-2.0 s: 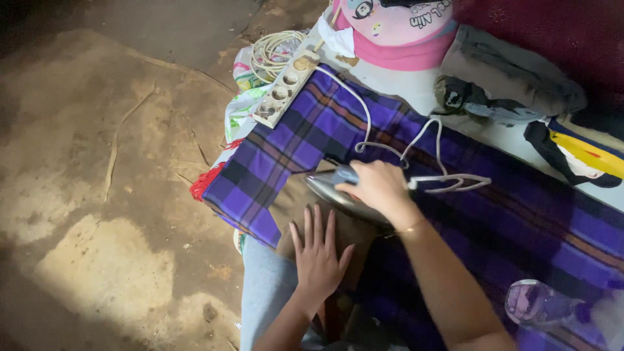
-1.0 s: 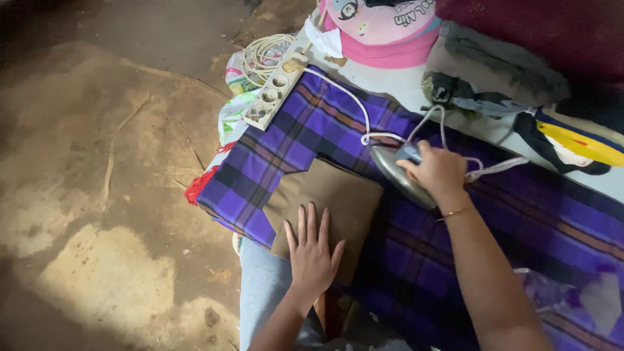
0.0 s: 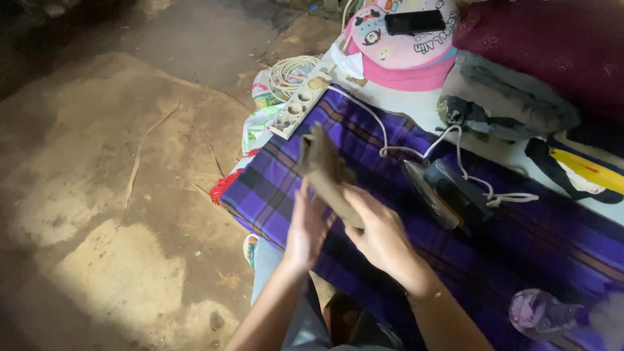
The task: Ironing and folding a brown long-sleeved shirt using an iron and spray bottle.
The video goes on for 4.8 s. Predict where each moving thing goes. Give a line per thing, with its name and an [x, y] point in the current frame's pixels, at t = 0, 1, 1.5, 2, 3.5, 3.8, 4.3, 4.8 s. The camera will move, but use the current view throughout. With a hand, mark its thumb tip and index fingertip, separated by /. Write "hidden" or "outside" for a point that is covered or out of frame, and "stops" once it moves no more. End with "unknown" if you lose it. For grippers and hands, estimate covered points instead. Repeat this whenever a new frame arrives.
folded brown shirt: [327, 177] [354, 222] [351, 220] [351, 220] [351, 220] [351, 220] [351, 220] [350, 226]
clear purple spray bottle: [564, 318] [564, 318] [560, 311] [431, 334] [399, 305] [444, 303] [552, 299] [556, 302]
left hand: [297, 192]/[316, 175] [306, 220]/[299, 209] [304, 250]/[298, 250] [304, 252]/[297, 255] [258, 271]/[252, 264] [270, 271]/[266, 264] [297, 243]/[286, 227] [308, 226]/[297, 219]
right hand: [346, 223]/[342, 185] [397, 272]/[413, 249] [563, 301]/[620, 305] [409, 291]/[409, 282] [366, 268]/[374, 263] [422, 268]/[432, 252] [549, 309]/[589, 317] [408, 259]/[410, 254]

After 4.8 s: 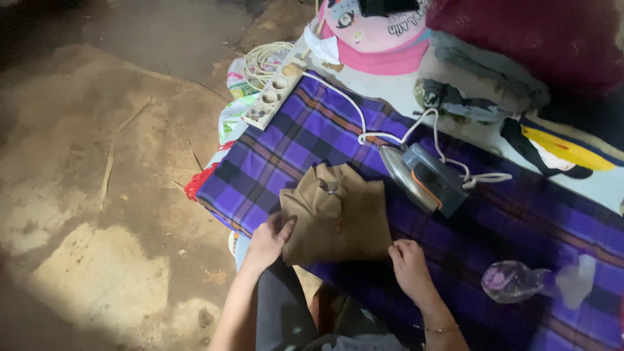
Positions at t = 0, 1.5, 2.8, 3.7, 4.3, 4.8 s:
blue-grey electric iron: [424, 179] [344, 180] [349, 184] [333, 203] [387, 218] [328, 250]
folded brown shirt: [334, 218] [311, 213] stops
left hand: [292, 221]/[281, 215] [287, 249]/[283, 240] [288, 251]/[282, 241] [285, 250]/[281, 242] [285, 252]/[279, 243] [281, 247]/[274, 244]
right hand: [393, 247]/[395, 242] [321, 163]/[347, 159] [331, 175]/[356, 170] [310, 194]/[330, 181] [368, 209]/[389, 204] [308, 252]/[330, 239]

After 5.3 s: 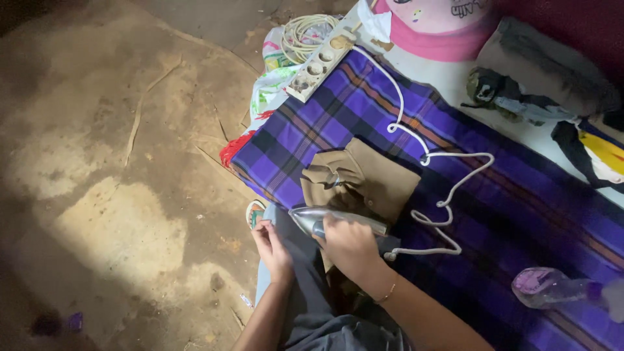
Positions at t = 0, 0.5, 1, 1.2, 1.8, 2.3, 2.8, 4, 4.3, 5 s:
blue-grey electric iron: [341, 229] [362, 232] [352, 232] [352, 237] [408, 190] [399, 153] [430, 145] stops
left hand: [268, 226]/[270, 223] [274, 225]/[274, 220] [266, 227]/[267, 221] [262, 228]/[265, 222] [325, 206]/[317, 185] [342, 199]/[340, 186] [342, 236]/[349, 215] [317, 213]/[316, 197] [317, 206]/[311, 197] [310, 213]/[304, 203]
right hand: [316, 238]/[330, 216] [339, 235]/[360, 223] [325, 240]/[341, 231] [325, 248]/[339, 233] [385, 177]/[405, 172] [377, 139]/[401, 129] [345, 167]/[351, 150] [339, 168]/[336, 152] [375, 150]/[371, 143] [354, 142]/[352, 148]

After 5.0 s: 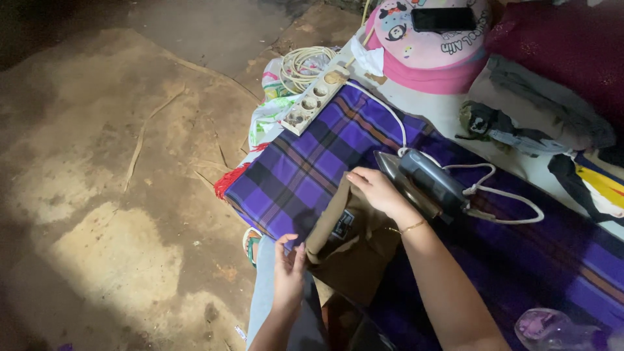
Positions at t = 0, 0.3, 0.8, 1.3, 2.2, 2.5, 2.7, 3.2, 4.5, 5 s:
folded brown shirt: [358, 239] [356, 239] [353, 240] [353, 235] [347, 236] [350, 229] [352, 231] [355, 236] stops
clear purple spray bottle: [567, 332] [567, 332] [567, 332] [567, 332] [567, 332] [567, 332] [567, 332] [567, 332] [386, 273] [555, 294]
left hand: [303, 246]/[297, 236] [303, 250]/[300, 239] [307, 249]/[309, 235] [297, 244]/[295, 230] [331, 192]/[325, 182] [335, 177]/[338, 170] [331, 179]/[333, 166] [338, 183]/[332, 165] [270, 274]/[253, 257] [301, 260]/[293, 252]
right hand: [349, 175]/[347, 180] [351, 164]/[350, 170] [337, 192]/[338, 185] [373, 262]/[366, 256] [377, 206]/[385, 205] [367, 207]/[368, 197] [360, 233]/[366, 206] [503, 335]/[527, 344] [349, 247]/[357, 241] [573, 273]/[580, 269]

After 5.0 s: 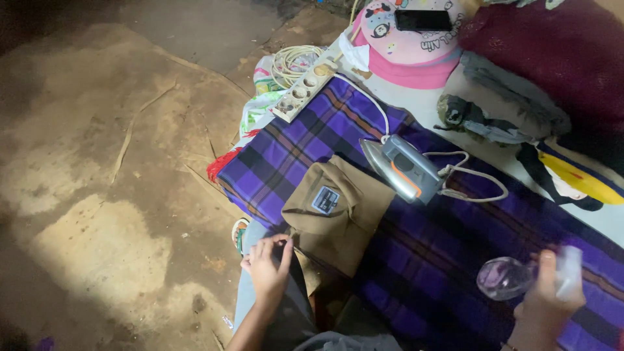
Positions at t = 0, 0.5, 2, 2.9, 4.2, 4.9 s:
blue-grey electric iron: [404, 170] [404, 170] [362, 194] [357, 181] [317, 222] [330, 250]
left hand: [289, 244]/[282, 236] [299, 238]/[292, 232] [295, 240]/[292, 242] [300, 225]/[296, 220] [243, 224]/[237, 221] [245, 223]/[240, 218]
right hand: [543, 257]/[550, 253] [522, 301]/[551, 303] [342, 185]/[358, 166] [338, 168]/[360, 155] [292, 230]/[305, 215] [314, 255]/[320, 247]

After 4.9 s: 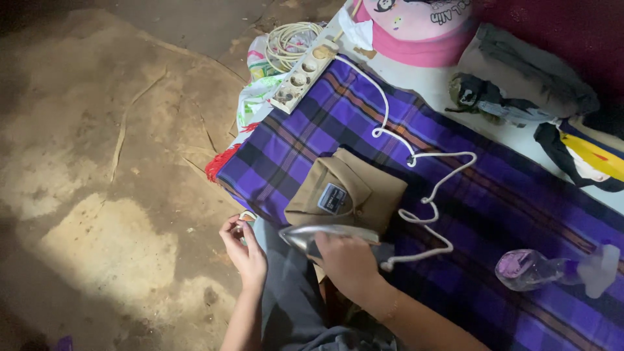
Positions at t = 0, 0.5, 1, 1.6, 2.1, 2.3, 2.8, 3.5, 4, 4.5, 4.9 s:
blue-grey electric iron: [334, 245] [400, 220] [356, 173] [410, 168] [369, 173] [368, 229] [340, 250] [373, 283] [372, 203] [372, 149] [380, 115]
left hand: [245, 223]/[238, 219] [289, 224]/[280, 208] [349, 235]/[334, 203] [332, 248]/[320, 217] [294, 245]/[287, 235] [292, 243]/[288, 236] [257, 238]/[257, 232] [266, 235]/[261, 228] [358, 256]/[340, 218] [340, 271]/[334, 243] [303, 266]/[280, 248]
right hand: [319, 252]/[325, 243] [380, 214]/[404, 206] [337, 157]/[363, 149] [392, 151]/[416, 150] [352, 163]/[376, 157] [345, 227]/[366, 212] [322, 255]/[330, 247] [358, 287]/[371, 267] [355, 186]/[377, 177] [356, 137]/[376, 124] [388, 106]/[392, 106]

